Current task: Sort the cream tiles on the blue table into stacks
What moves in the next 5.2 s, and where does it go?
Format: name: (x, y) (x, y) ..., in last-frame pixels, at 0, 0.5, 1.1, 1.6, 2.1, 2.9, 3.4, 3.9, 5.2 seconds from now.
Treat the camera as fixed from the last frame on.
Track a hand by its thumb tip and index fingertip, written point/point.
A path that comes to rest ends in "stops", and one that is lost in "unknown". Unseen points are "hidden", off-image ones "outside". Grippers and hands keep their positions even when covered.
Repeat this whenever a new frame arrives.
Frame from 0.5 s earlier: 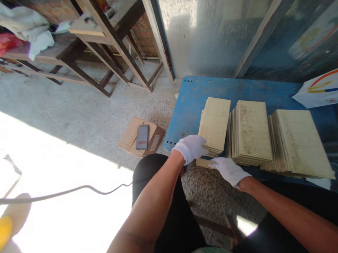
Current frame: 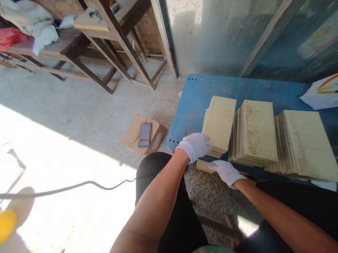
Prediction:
cream rectangular tile: (206, 167) (204, 165) (205, 165) (205, 166) (213, 163) stops
cream rectangular tile: (220, 123) (220, 123) (220, 123) (220, 123) (220, 123) (221, 123) (219, 132) (220, 133) (227, 140)
left hand: (211, 149)/(208, 142) (214, 148)/(210, 144) (211, 138)/(208, 134) (208, 133)/(209, 132) (208, 135)/(207, 132) (211, 134)/(210, 132) (213, 141)/(208, 146) (210, 141)/(204, 144) (219, 144)/(212, 148)
right hand: (210, 166)/(210, 165) (209, 165)/(208, 165) (208, 164)/(209, 164) (212, 166)/(214, 164) (227, 141)/(225, 145) (226, 141)/(222, 144) (224, 148)/(222, 154) unknown

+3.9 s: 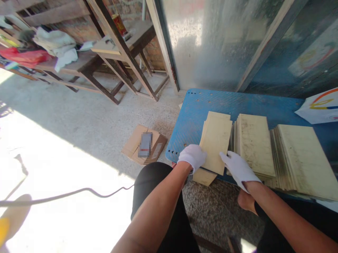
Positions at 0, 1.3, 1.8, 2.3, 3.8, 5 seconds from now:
cream rectangular tile: (215, 145) (222, 153) (219, 154) (224, 166) (202, 180) (204, 175)
left hand: (206, 153)/(201, 156) (215, 157)/(208, 160) (218, 130)/(217, 131) (230, 151)/(228, 152) (212, 159)/(210, 155) (208, 146)/(207, 146)

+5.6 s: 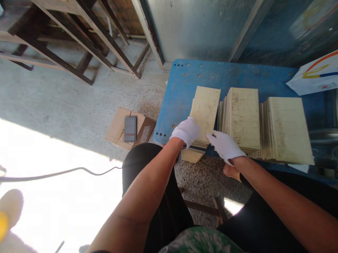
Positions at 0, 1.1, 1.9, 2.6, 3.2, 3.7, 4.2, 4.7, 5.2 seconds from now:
cream rectangular tile: (204, 114) (201, 141) (206, 144) (191, 163) (188, 157) (189, 158) (193, 156) (193, 156) hidden
cream rectangular tile: hidden (204, 115) (204, 115) (204, 115) (204, 115) (204, 115) (204, 116) (205, 117) (201, 137)
left hand: (198, 127)/(194, 125) (198, 139)/(186, 145) (205, 122)/(202, 127) (200, 139)/(200, 135) (198, 132)/(197, 128) (195, 127)/(194, 126) unknown
right hand: (207, 135)/(207, 138) (201, 152)/(194, 148) (220, 127)/(222, 128) (198, 166)/(203, 166) (194, 159)/(199, 158) (196, 154)/(202, 157) (207, 142)/(207, 144) (204, 141)/(204, 142) (198, 158)/(199, 162)

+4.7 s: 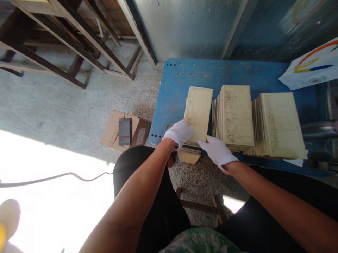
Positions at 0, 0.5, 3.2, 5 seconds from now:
cream rectangular tile: (198, 116) (194, 137) (187, 161) (190, 160)
left hand: (191, 128)/(187, 129) (193, 138)/(185, 144) (182, 162)/(186, 149) unknown
right hand: (198, 141)/(199, 141) (191, 159)/(193, 162) (190, 157)/(195, 152) (194, 160)/(199, 163)

